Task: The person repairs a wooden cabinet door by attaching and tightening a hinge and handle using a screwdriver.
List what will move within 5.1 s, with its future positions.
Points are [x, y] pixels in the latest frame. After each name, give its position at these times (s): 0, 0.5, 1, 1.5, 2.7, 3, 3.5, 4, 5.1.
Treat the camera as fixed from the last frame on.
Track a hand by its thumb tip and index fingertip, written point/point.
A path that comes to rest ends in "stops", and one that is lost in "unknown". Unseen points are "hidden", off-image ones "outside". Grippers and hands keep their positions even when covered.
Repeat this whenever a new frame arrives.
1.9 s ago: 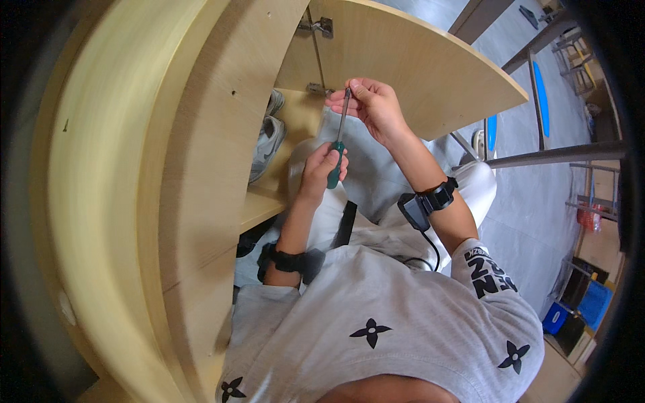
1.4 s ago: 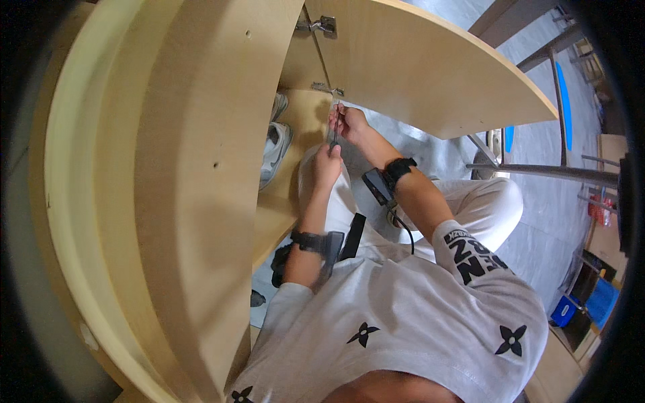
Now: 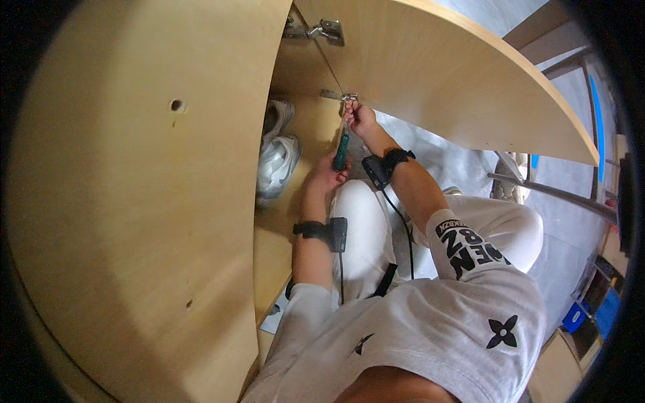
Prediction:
left hand: [335, 147]/[345, 156] [337, 153]/[333, 153] [335, 155]/[329, 152] [331, 152]/[334, 151] [366, 106]/[367, 109] [335, 148]/[339, 147] [337, 148]/[341, 148] [340, 146]/[341, 144] [340, 145]/[337, 142]
right hand: [354, 103]/[348, 102] [335, 130]/[335, 131] [330, 137]/[333, 138] [344, 147]/[336, 141] [336, 144]/[334, 142] [344, 135]/[340, 131] [343, 132]/[338, 128] [345, 129]/[340, 125] [339, 131]/[343, 132]

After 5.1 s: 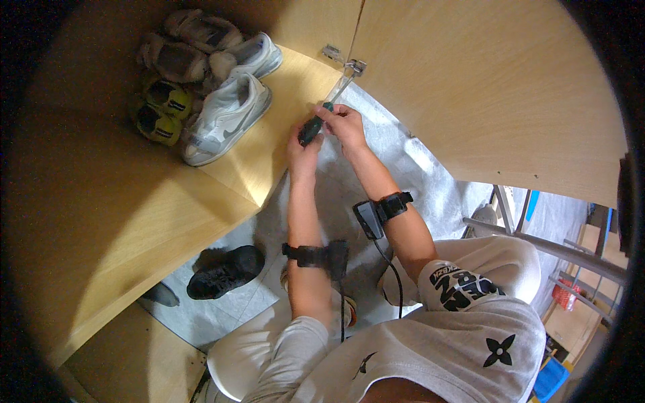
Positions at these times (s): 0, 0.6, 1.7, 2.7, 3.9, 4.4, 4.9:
left hand: [318, 125]/[315, 122] [318, 126]/[319, 130] [316, 126]/[315, 126] [319, 124]/[326, 127] [317, 125]/[319, 123] [318, 128]/[324, 133] [317, 122]/[312, 120]
right hand: [323, 108]/[327, 112] [328, 110]/[329, 106] [325, 108]/[325, 102] [330, 107]/[329, 104] [328, 108]/[327, 101] [332, 107]/[333, 100] [322, 108]/[324, 108]

